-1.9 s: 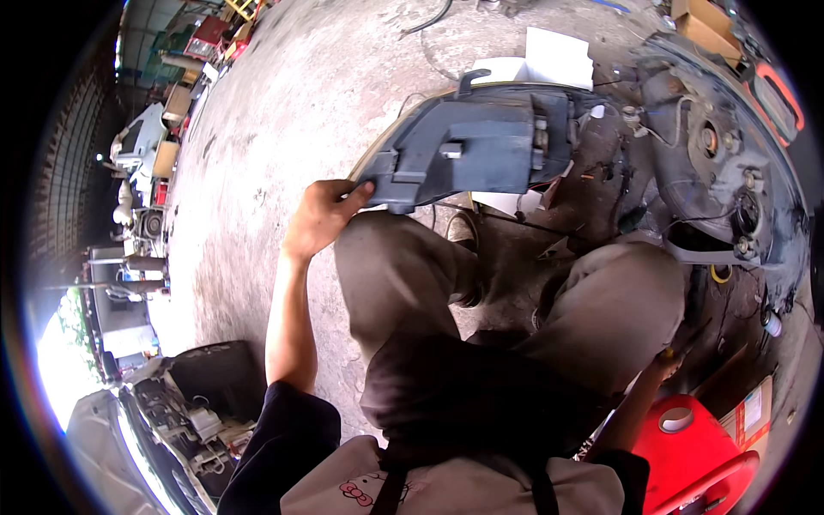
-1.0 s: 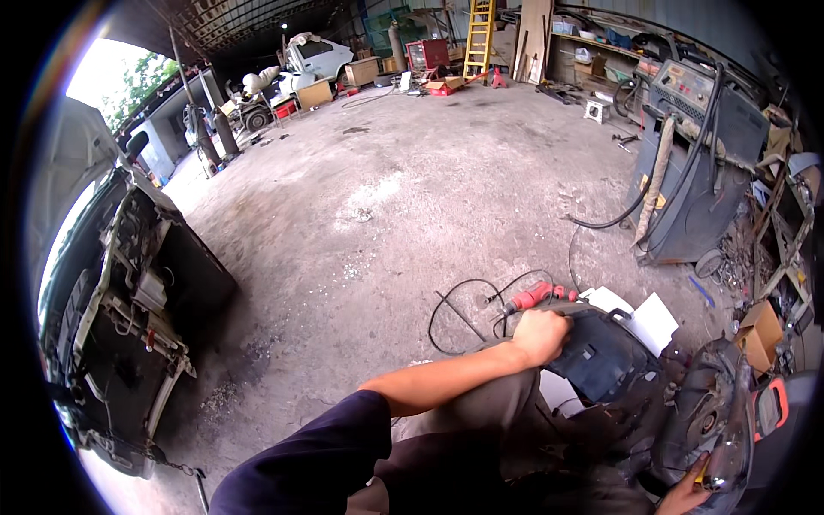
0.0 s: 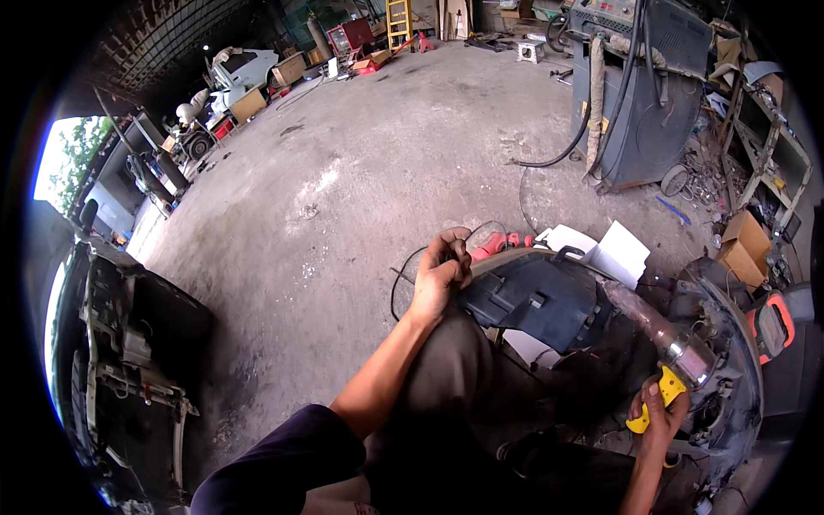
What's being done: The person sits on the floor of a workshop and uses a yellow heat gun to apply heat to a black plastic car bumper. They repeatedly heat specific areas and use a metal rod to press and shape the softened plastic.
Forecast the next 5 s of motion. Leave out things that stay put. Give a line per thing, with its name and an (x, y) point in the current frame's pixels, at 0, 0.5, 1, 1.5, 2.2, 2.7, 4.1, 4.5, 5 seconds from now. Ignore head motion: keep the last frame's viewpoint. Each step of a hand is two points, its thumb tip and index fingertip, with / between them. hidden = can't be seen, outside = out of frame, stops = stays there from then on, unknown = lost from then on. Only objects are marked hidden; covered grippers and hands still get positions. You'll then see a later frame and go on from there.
yellow-handled metal heat gun: (682, 357) (689, 355) (706, 355) (691, 358) (675, 353) (685, 357) (677, 343) stops
small dark plastic ring piece: (449, 257) (455, 255) (520, 275) (510, 265) hidden hidden hidden hidden hidden
left hand: (460, 277)/(468, 233) (464, 259)/(470, 231) (509, 265)/(530, 253) (506, 262)/(515, 256) outside outside/(271, 494) outside outside/(260, 497) outside/(317, 512)
right hand: (654, 386)/(664, 367) (671, 395)/(672, 360) (695, 387)/(685, 355) (660, 387)/(667, 363) (656, 380)/(652, 371) (664, 384)/(659, 379) (650, 388)/(657, 364) stops

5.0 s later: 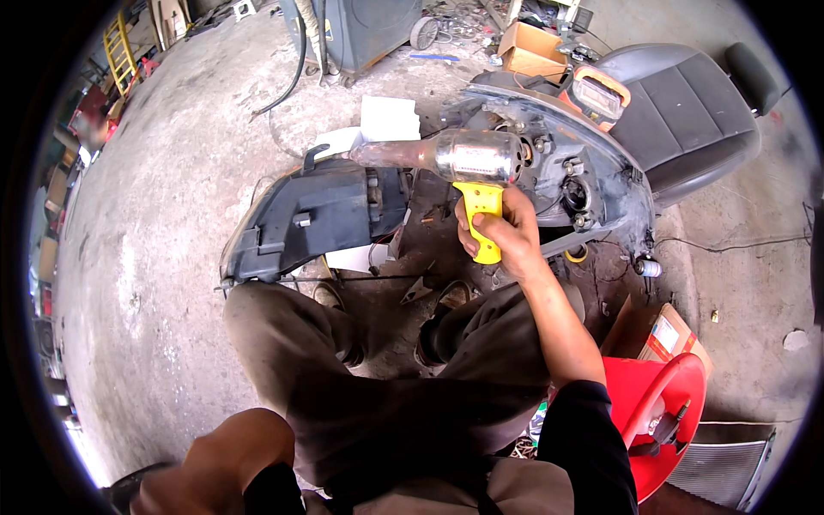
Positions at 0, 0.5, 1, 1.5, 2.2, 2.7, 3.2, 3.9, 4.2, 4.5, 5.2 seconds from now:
yellow-handled metal heat gun: (472, 157) (529, 153) (533, 158) (475, 183) (426, 207) stops
small dark plastic ring piece: hidden (250, 200) (249, 195) (256, 216) (268, 244) stops
right hand: (478, 220)/(466, 193) (538, 206)/(508, 169) (545, 208)/(507, 171) (484, 235)/(463, 206) (440, 255)/(423, 227) (437, 253)/(418, 225) (435, 255)/(418, 228) (434, 256)/(417, 228) (428, 257)/(415, 228) stops

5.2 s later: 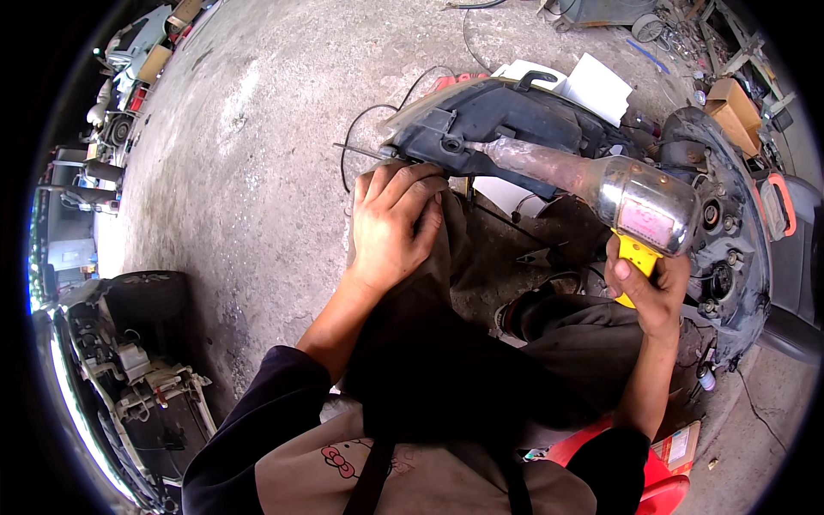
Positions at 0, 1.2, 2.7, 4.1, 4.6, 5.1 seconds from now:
yellow-handled metal heat gun: (640, 206) (643, 199) (649, 188) stops
left hand: (435, 202)/(440, 184) (438, 116)/(428, 116) (431, 114)/(427, 113) (439, 108)/(441, 99) (426, 106)/(436, 93) (434, 110)/(441, 99)
right hand: (619, 262)/(617, 228) (626, 259)/(627, 229) (637, 257)/(641, 222) (634, 252)/(642, 208) (634, 257)/(638, 217) (636, 256)/(641, 215)

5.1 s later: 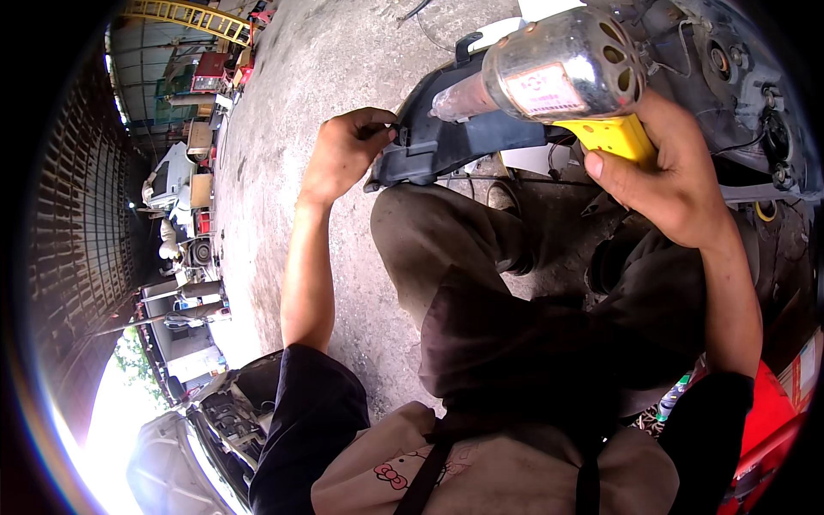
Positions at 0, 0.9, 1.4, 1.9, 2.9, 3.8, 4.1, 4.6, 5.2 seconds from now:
yellow-handled metal heat gun: (559, 77) (553, 80) (548, 81) (541, 90) (532, 80) (553, 89) (555, 96) (556, 92) (549, 89)
short thin metal rod: (389, 126) (384, 141) (387, 134) (389, 130) (382, 131) (400, 152) (394, 160) (369, 179) (375, 248)
left hand: (389, 135)/(393, 121) (391, 146)/(392, 130) (389, 140)/(390, 128) (388, 136)/(388, 128) (383, 137)/(388, 128) (402, 157)/(399, 146) (396, 166)/(392, 154) (364, 189)/(364, 178) (380, 232)/(382, 223)
right hand: (594, 159)/(576, 110) (589, 162)/(573, 116) (588, 163)/(574, 120) (579, 171)/(565, 131) (562, 160)/(551, 127) (576, 164)/(573, 139) (575, 172)/(566, 141) (577, 170)/(565, 140) (569, 163)/(557, 128)

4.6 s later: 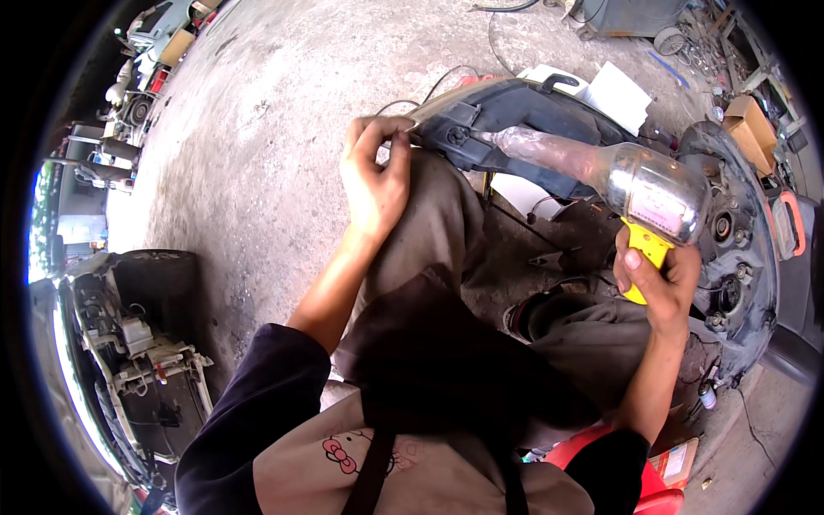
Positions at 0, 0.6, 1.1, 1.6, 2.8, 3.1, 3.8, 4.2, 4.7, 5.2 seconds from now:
short thin metal rod: (412, 129) (370, 199) (372, 199) (372, 200) (372, 200) (372, 199) (371, 199) hidden hidden hidden
left hand: (398, 135)/(407, 125) (385, 185)/(394, 179) stops

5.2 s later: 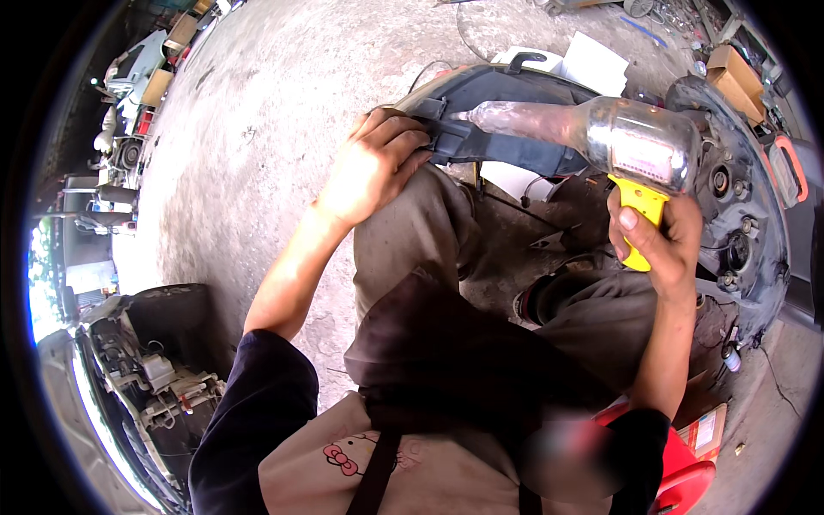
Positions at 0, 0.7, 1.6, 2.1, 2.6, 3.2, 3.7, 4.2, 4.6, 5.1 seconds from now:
yellow-handled metal heat gun: (637, 145) (631, 143) (704, 150) (690, 166) (684, 142) (694, 146) (701, 157) (689, 154) (696, 161) (660, 167)
small dark plastic ring piece: (431, 133) hidden (475, 132) (603, 184) (609, 182) (612, 156) (619, 164) (616, 167) (619, 164) (499, 161)
left hand: (422, 156)/(426, 138) (407, 166)/(418, 146) (446, 118)/(467, 124) (595, 183)/(593, 177) (600, 171)/(606, 176) (593, 148)/(603, 149) (605, 166)/(605, 152) (597, 178)/(609, 156) (596, 173)/(598, 145) (494, 157)/(500, 154)
right hand: (625, 213)/(615, 193) (626, 206)/(618, 185) (667, 189)/(665, 161) (623, 183)/(633, 164) (636, 169)/(631, 157) (624, 169)/(638, 143) (630, 173)/(644, 146) (624, 182)/(633, 149) (624, 179)/(639, 154) (616, 194)/(624, 156)

